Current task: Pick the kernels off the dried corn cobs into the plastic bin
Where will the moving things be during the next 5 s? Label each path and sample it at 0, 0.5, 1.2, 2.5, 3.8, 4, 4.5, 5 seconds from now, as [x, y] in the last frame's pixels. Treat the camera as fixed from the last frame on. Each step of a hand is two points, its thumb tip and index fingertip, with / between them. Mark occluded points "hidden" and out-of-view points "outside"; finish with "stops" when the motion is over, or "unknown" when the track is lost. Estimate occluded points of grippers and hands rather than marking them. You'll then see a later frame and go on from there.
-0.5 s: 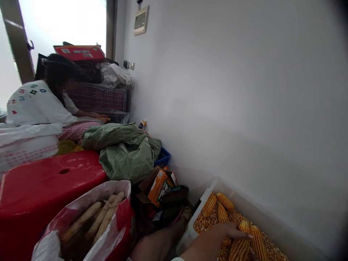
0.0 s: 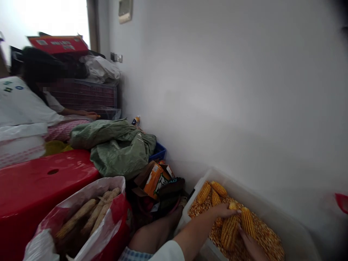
dried yellow corn cob: [230, 229] [232, 219] [234, 206] [227, 223] [234, 205] stops
small metal shelling tool: hidden [251, 215] [246, 210] [235, 222] [239, 215] [249, 209] stops

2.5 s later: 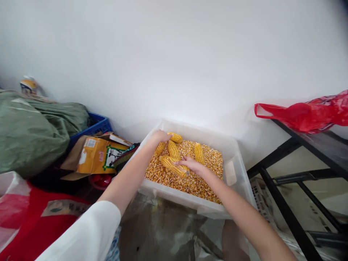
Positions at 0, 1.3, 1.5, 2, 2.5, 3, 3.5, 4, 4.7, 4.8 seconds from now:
dried yellow corn cob: [174, 165] [177, 148] [176, 148] [178, 148] stops
small metal shelling tool: [181, 161] [183, 155] [190, 146] [191, 146] [191, 146] [192, 143] [193, 142] [191, 151] [196, 144] [197, 144]
right hand: [175, 164]/[178, 163] [183, 153]/[185, 157] [188, 146]/[186, 149] [190, 145]/[186, 145] [190, 145]/[187, 146] [190, 147]/[189, 148] [193, 145]/[198, 150] [188, 154]/[189, 158] [192, 145]/[191, 148] [193, 144]/[192, 148]

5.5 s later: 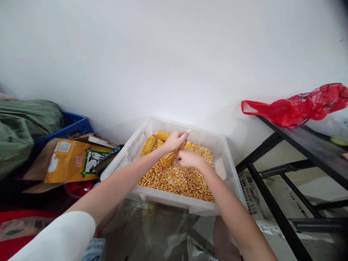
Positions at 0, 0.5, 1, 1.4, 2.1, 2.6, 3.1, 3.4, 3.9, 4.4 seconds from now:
small metal shelling tool: [178, 158] [184, 143] [180, 144] [181, 144] [182, 148] [188, 145] [189, 146] [187, 155] [187, 144] [185, 144]
left hand: [189, 132]/[187, 143] [178, 122]/[179, 134] [177, 122]/[178, 133] [182, 125]/[182, 136] [185, 129]/[184, 140] [183, 128]/[184, 139] [188, 132]/[186, 142] [191, 135]/[187, 146] [178, 124]/[179, 135] [181, 126]/[182, 136]
right hand: [180, 161]/[181, 165] [181, 143]/[179, 148] [180, 144]/[179, 148] [182, 145]/[182, 149] [179, 152]/[181, 158] [185, 146]/[184, 151] [187, 148]/[190, 155] [186, 157]/[189, 162] [183, 143]/[179, 145] [184, 143]/[184, 150]

